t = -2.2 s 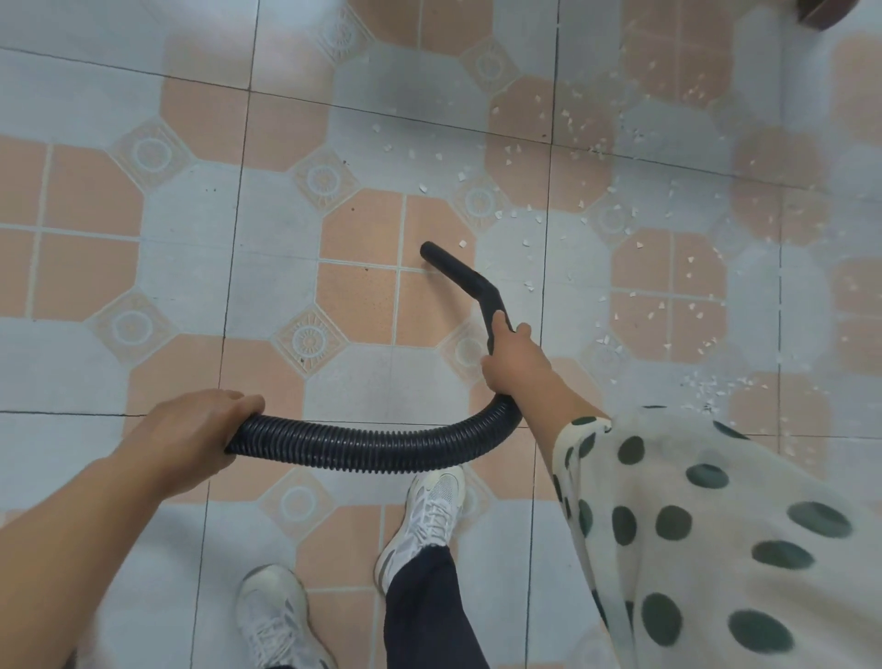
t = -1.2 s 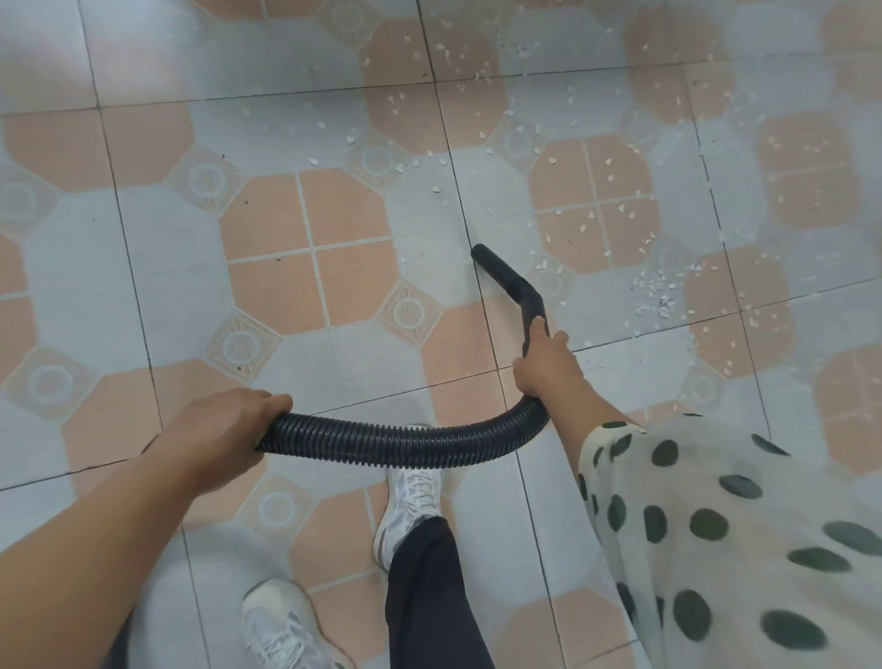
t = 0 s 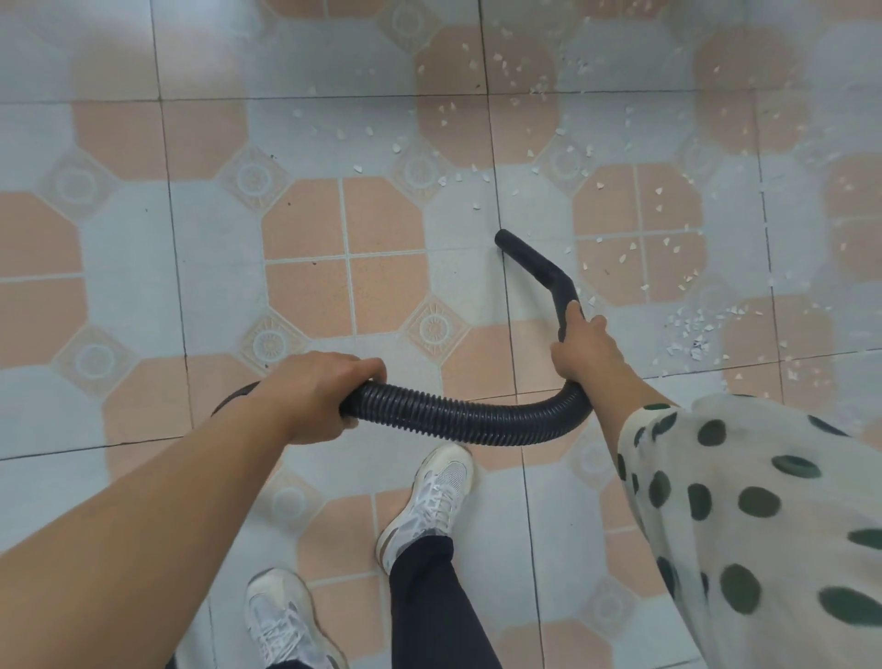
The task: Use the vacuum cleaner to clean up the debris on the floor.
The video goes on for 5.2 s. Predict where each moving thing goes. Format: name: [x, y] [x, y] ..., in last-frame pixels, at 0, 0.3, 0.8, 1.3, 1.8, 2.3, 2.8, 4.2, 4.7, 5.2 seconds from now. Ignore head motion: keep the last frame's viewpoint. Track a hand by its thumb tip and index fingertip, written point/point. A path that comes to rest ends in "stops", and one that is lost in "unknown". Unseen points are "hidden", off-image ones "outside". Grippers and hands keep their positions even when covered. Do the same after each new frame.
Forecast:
black vacuum hose with nozzle: [499, 425] [516, 393] [476, 346] [350, 297] [310, 274] [247, 268] [228, 222] [343, 95] [357, 26] [317, 37]
left hand: [360, 408]/[383, 382] [403, 376]/[445, 344] [442, 350]/[469, 301] [273, 271]/[283, 259] [222, 239]/[242, 230] [146, 234]/[168, 225] [120, 209]/[139, 195] [263, 91]/[269, 66] [294, 26]/[297, 3] [252, 43]/[252, 24]
right hand: [564, 345]/[578, 300] [575, 323]/[590, 276] [536, 292]/[562, 251] [418, 272]/[471, 243] [387, 243]/[437, 211] [329, 240]/[388, 202] [293, 174]/[331, 128] [390, 58]/[418, 12] outside outside

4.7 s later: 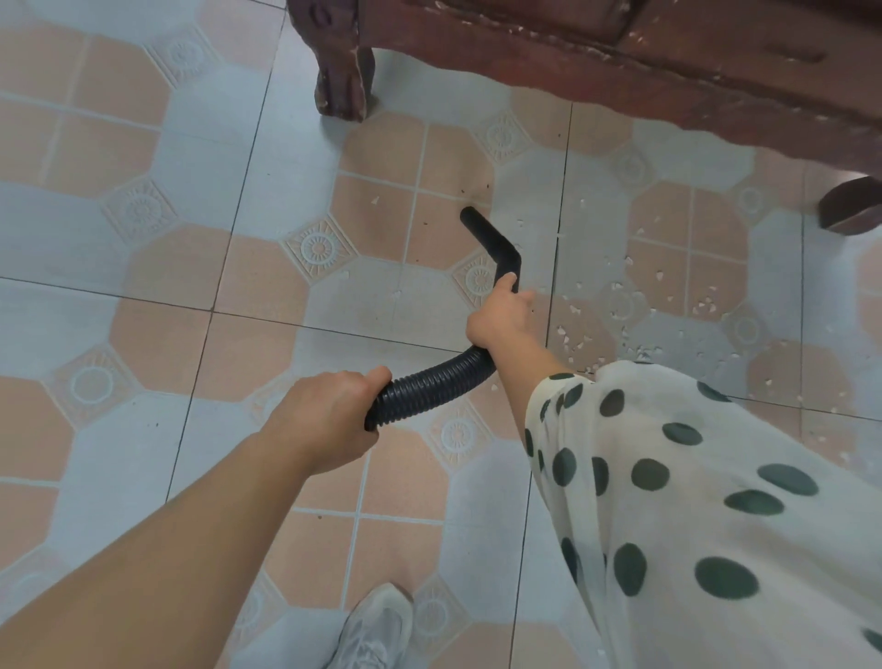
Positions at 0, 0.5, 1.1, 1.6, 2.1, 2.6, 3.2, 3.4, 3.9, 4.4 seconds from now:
black vacuum hose with nozzle: [434, 386] [390, 393] [359, 510] [267, 521] [388, 612] [440, 664] outside outside outside outside
left hand: [369, 413]/[380, 389] [319, 431]/[325, 409] [256, 541]/[271, 520] [153, 564]/[160, 546] [289, 631]/[315, 608] outside/[379, 661] outside outside outside outside
right hand: [483, 321]/[519, 272] [425, 313]/[442, 258] [423, 427]/[453, 382] [347, 428]/[380, 377] [465, 531]/[504, 486] [515, 585]/[555, 542] [505, 642]/[555, 605] outside/[590, 648] [547, 634]/[604, 597] outside

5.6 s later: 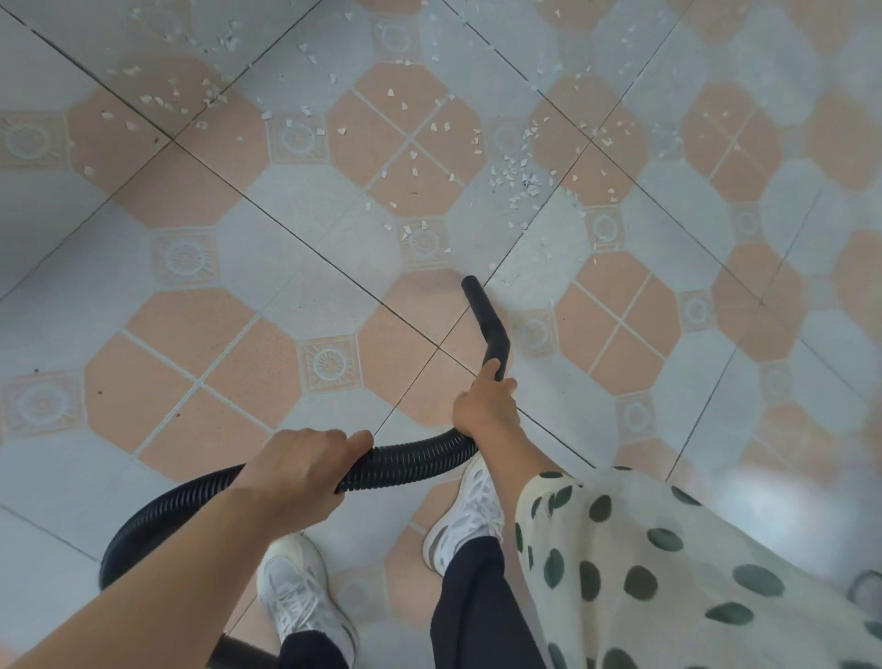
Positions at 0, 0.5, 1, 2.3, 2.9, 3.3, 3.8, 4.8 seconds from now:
black vacuum hose with nozzle: [416, 461] [492, 458] [540, 451] [597, 380] [553, 367] [558, 338] [668, 308] [704, 325]
left hand: [337, 464]/[355, 448] [433, 454]/[445, 440] [490, 445]/[500, 432] [558, 362]/[567, 354] [510, 349]/[520, 338] [512, 324]/[523, 314] [639, 293]/[646, 285] [682, 302]/[690, 296]
right hand: [473, 401]/[506, 355] [540, 408]/[576, 370] [581, 407]/[618, 375] [625, 346]/[645, 310] [587, 335]/[607, 296] [589, 304]/[605, 267] [683, 280]/[699, 243] [721, 304]/[735, 273]

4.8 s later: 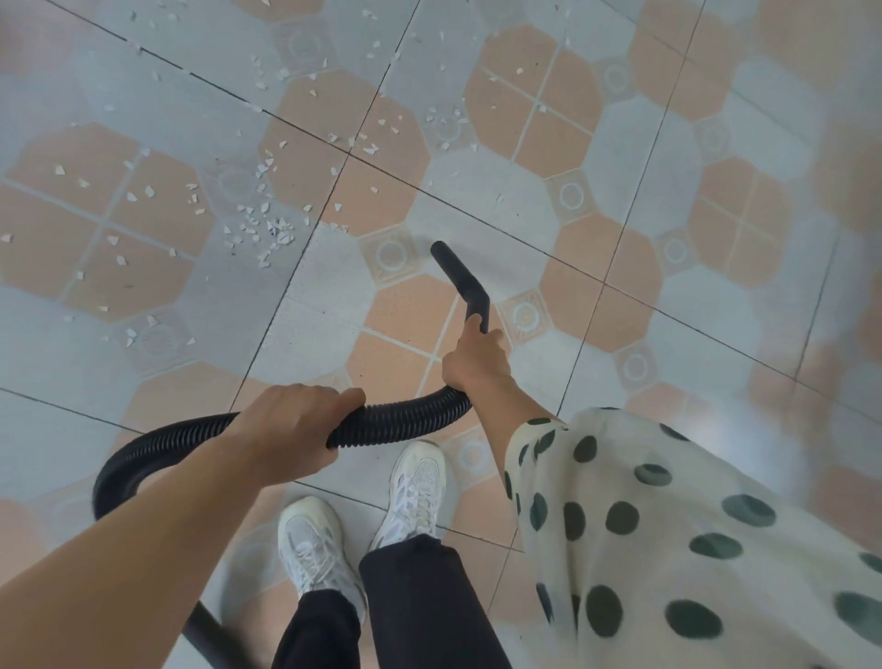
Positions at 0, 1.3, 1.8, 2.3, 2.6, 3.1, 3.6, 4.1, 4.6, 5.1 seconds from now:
black vacuum hose with nozzle: [411, 418] [539, 375] [541, 326] [527, 287] [500, 300] [464, 347] [388, 372] [322, 419] [299, 453] [272, 426]
left hand: [334, 426]/[351, 410] [495, 371]/[503, 357] [499, 328]/[508, 315] [477, 294]/[486, 280] [452, 309]/[458, 295] [362, 361]/[371, 347] [270, 402]/[277, 389] [187, 457]/[193, 446] [158, 495]/[167, 480] [135, 489]/[133, 475]
right hand: [460, 365]/[484, 314] [572, 331]/[590, 288] [561, 273]/[570, 229] [547, 235]/[554, 190] [516, 240]/[520, 194] [502, 275]/[504, 224] [436, 297]/[439, 240] [372, 333]/[370, 272] [345, 355]/[336, 297] [324, 326]/[315, 268]

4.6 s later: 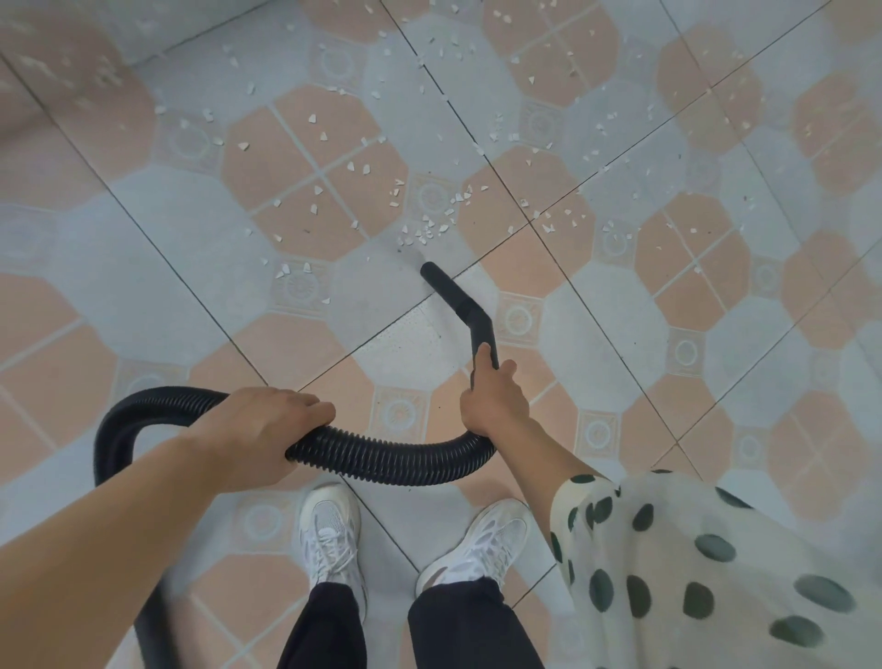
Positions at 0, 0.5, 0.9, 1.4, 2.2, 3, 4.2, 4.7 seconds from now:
black vacuum hose with nozzle: [413, 463] [403, 427] [428, 397] [435, 421] [366, 430] [315, 507] [245, 442] [288, 360]
left hand: [303, 441]/[317, 432] [287, 425]/[298, 414] [326, 395]/[336, 382] [330, 419]/[342, 407] [244, 449]/[258, 434] [169, 529]/[181, 520] [84, 469]/[96, 454] [140, 384]/[149, 366]
right hand: [476, 395]/[490, 341] [473, 362]/[488, 309] [492, 335]/[507, 283] [483, 345]/[488, 292] [420, 344]/[424, 288] [370, 409]/[373, 348] [328, 357]/[339, 295] [352, 283]/[355, 224]

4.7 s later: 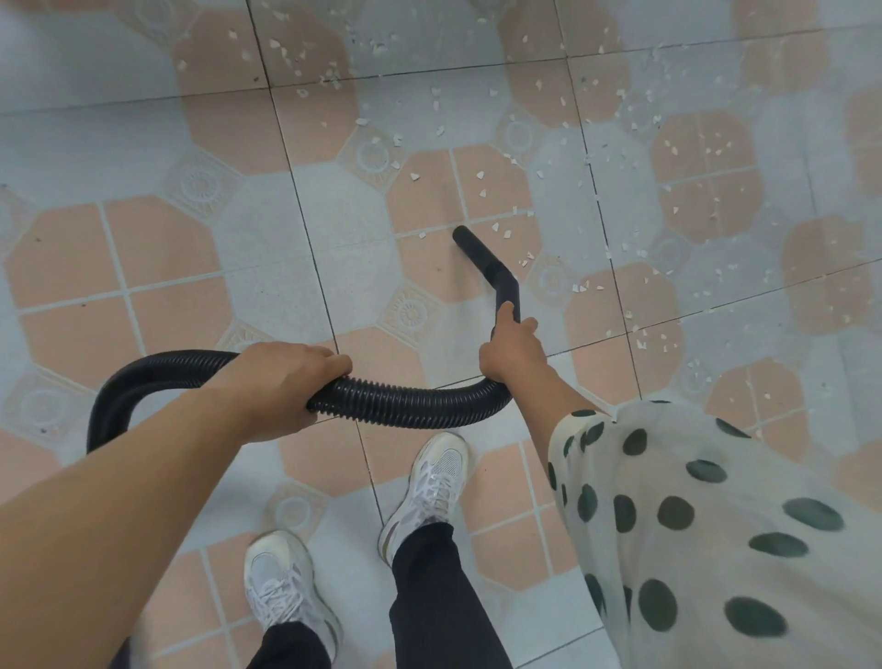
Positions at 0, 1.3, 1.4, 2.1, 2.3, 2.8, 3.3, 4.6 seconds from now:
black vacuum hose with nozzle: [430, 408] [436, 315] [428, 301] [291, 224] [268, 187] [286, 157] [289, 233] [275, 130]
left hand: [322, 392]/[339, 382] [323, 307]/[341, 298] [310, 295]/[327, 284] [136, 202]/[156, 184] [99, 145]/[120, 127] [130, 131]/[144, 107] [141, 212]/[160, 196] [140, 147]/[150, 124]
right hand: [495, 352]/[512, 301] [485, 257]/[490, 200] [477, 244]/[482, 188] [367, 178]/[384, 127] [350, 153]/[366, 115] [359, 119]/[370, 67] [362, 181]/[371, 125] [331, 67]/[323, 14]

